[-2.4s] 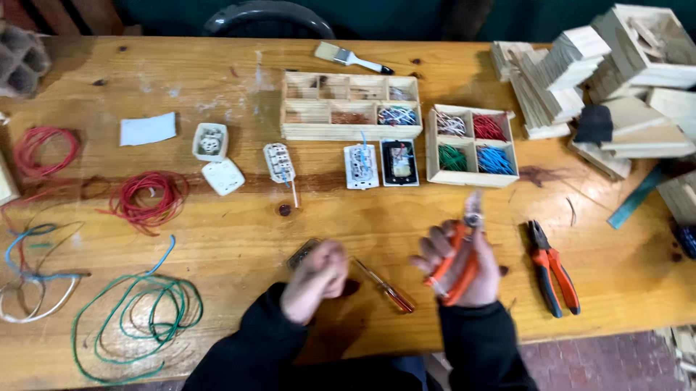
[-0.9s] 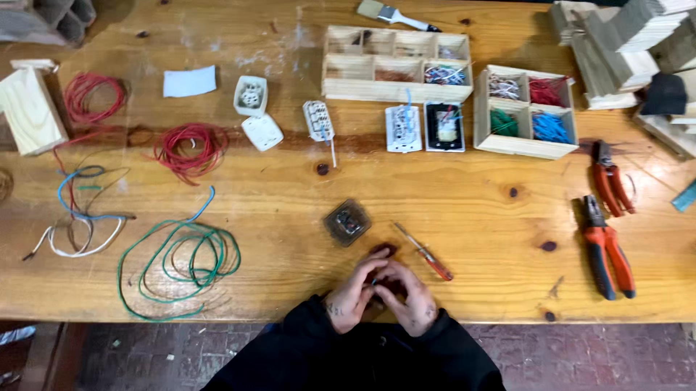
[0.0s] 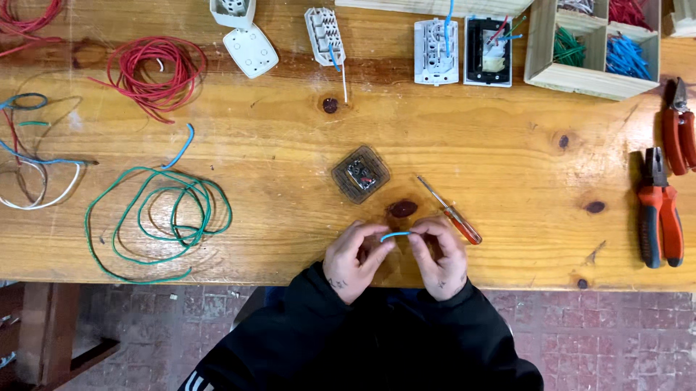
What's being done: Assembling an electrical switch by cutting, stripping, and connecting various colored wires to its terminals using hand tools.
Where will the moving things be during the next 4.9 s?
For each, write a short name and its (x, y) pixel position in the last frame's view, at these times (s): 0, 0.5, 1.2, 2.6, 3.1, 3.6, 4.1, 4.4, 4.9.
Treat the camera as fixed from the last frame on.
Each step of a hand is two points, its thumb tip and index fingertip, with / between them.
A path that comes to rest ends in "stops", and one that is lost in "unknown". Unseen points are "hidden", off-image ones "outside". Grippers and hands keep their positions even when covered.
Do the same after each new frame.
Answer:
orange and grey pliers: (657, 204) (657, 204) (657, 204) (486, 234) (470, 250) (443, 252) (441, 256) (438, 260) (432, 254)
short blue wire: (396, 235) (404, 233) (382, 237) (428, 269) (398, 234) (422, 239) (430, 256) hidden hidden
left hand: (395, 243)/(387, 225) (392, 235)/(397, 233) (385, 241)/(384, 231) (425, 266)/(421, 277) (387, 245)/(399, 243) (415, 253)/(421, 242) (422, 264)/(424, 257) (424, 270)/(421, 263) (414, 258)/(418, 260)
right hand: (412, 233)/(413, 229) (420, 231)/(420, 230) (398, 241)/(400, 238) (476, 251)/(460, 221) (444, 283)/(438, 227) (444, 273)/(453, 219) (437, 261)/(451, 223) (439, 265)/(444, 230) (417, 262)/(433, 237)

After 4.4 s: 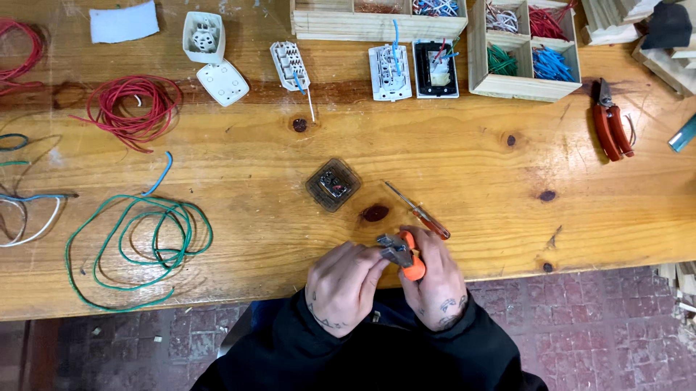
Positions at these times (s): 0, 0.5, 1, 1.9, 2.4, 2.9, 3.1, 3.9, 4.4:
left hand: (385, 260)/(383, 256) (381, 255)/(386, 257) (373, 254)/(372, 262) (389, 271)/(394, 288) (384, 270)/(388, 265) (391, 268)/(390, 262) (387, 265)/(389, 265) (389, 267)/(382, 271) (385, 260)/(383, 260)
right hand: (407, 262)/(408, 229) (389, 264)/(402, 239) (390, 268)/(405, 240) (391, 278)/(390, 259) (397, 275)/(396, 238) (395, 273)/(405, 239) (390, 273)/(403, 260) (392, 289)/(390, 277) (390, 275)/(397, 263)

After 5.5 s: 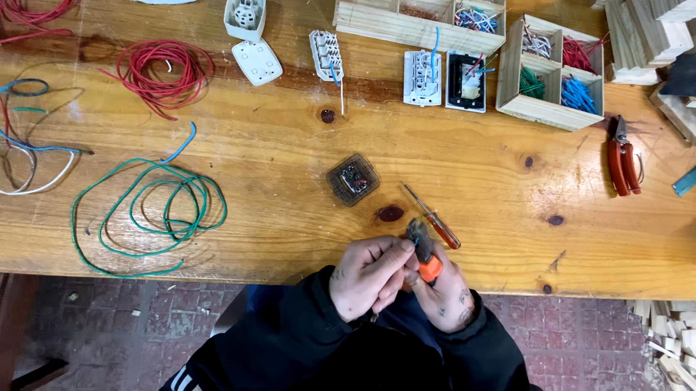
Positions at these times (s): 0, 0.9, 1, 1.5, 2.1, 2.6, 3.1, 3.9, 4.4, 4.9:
orange-handled pruning shears: (621, 157) (621, 157) (621, 157) (621, 157) (622, 152) outside (565, 143) (444, 217) (433, 222) (404, 243)
orange and grey pliers: (425, 255) (520, 233) (543, 210) (555, 190) (560, 199) stops
short blue wire: hidden (396, 244) (398, 249) (368, 266) (353, 274) (365, 276) (348, 281) (358, 225) (389, 233) (388, 218)
left hand: (407, 243)/(414, 269) (384, 249)/(392, 272) (385, 254)/(393, 277) (366, 275)/(373, 285) (348, 282)/(355, 291) (359, 283)/(365, 294) (342, 287)/(349, 298) (351, 240)/(366, 240) (379, 239)/(376, 241) (380, 229)/(378, 222)
right hand: (403, 270)/(413, 247) (488, 247)/(495, 214) (522, 226)/(537, 201) (532, 206)/(562, 182) (607, 164)/(626, 168) (668, 166)/(654, 153) (545, 156)/(521, 150) (445, 239)/(428, 214) (424, 253)/(403, 232) (399, 265)/(399, 219)

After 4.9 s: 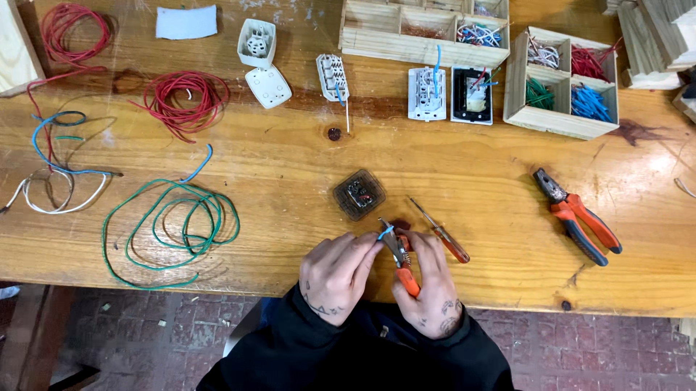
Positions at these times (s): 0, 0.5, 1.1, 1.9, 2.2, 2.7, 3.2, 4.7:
orange-handled pruning shears: (401, 258) (412, 258) (415, 255) (525, 221) (506, 208) (491, 204) (496, 199) (496, 199)
short blue wire: (385, 234) (398, 236) (390, 249) (393, 253) (401, 256) (403, 260) (404, 267) (359, 253)
left hand: (378, 245)/(376, 238) (387, 253)/(388, 248) (392, 260)/(389, 251) (386, 267)/(395, 261) (392, 266)/(405, 274) (394, 269)/(407, 280) (400, 276)/(406, 279) (363, 263)/(364, 275)
right hand: (402, 279)/(401, 234) (418, 253)/(421, 236) (420, 256)/(416, 229) (519, 244)/(521, 239) (504, 226)/(512, 204) (483, 228)/(492, 204) (411, 265)/(407, 261) (467, 257)/(456, 245)

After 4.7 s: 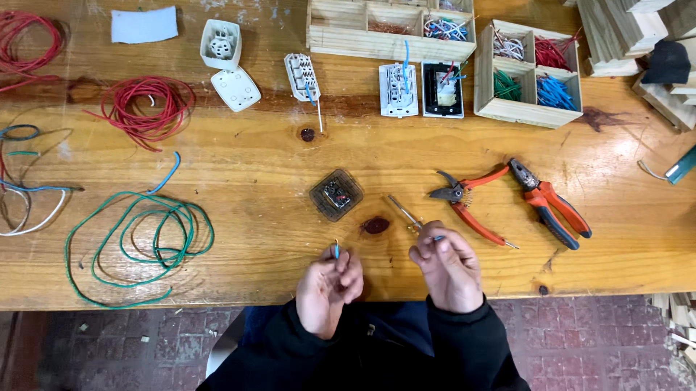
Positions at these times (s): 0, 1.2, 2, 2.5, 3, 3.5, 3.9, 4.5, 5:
short blue wire: (336, 251) (380, 189) (354, 157) (283, 127) (317, 119) (322, 156) (336, 173) (379, 194) (387, 268)
left hand: (341, 261)/(343, 272) (427, 212)/(394, 211) (387, 167)/(356, 172) (331, 131)/(299, 146) (363, 121)/(332, 137) (347, 159)/(331, 175) (329, 181)/(336, 194) (371, 203)/(371, 208) (387, 279)/(382, 282)
right hand: (442, 248)/(431, 237) (464, 189)/(455, 185) (401, 174)/(384, 158) (418, 16)/(417, 6) (377, 118)/(376, 103) (436, 86)/(432, 75) (463, 41)/(456, 32) (392, 188)/(387, 190) (397, 258)/(397, 259)

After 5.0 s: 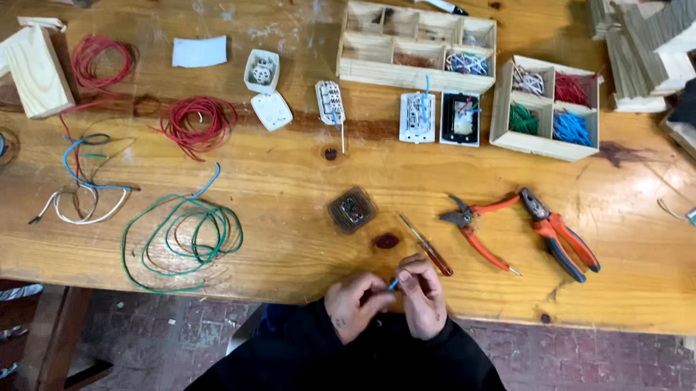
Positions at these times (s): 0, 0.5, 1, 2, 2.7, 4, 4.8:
short blue wire: (394, 285) (386, 307) (376, 300) (381, 270) (388, 272) (379, 226) (374, 228)
dark square electrical switch: (352, 209) (352, 209) (352, 209) (352, 209) (352, 209) (356, 228) (356, 229)
left hand: (393, 295)/(388, 297) (376, 312)/(379, 325) (367, 304)/(372, 321) (370, 266)/(372, 256) (368, 267)/(369, 270) (360, 237)/(358, 221) (360, 238)/(358, 223)
right hand: (404, 277)/(403, 278) (400, 303)/(393, 302) (381, 300)/(373, 299) (394, 276)/(388, 271) (387, 280)/(387, 269) (379, 225)/(371, 220) (371, 226)/(364, 221)

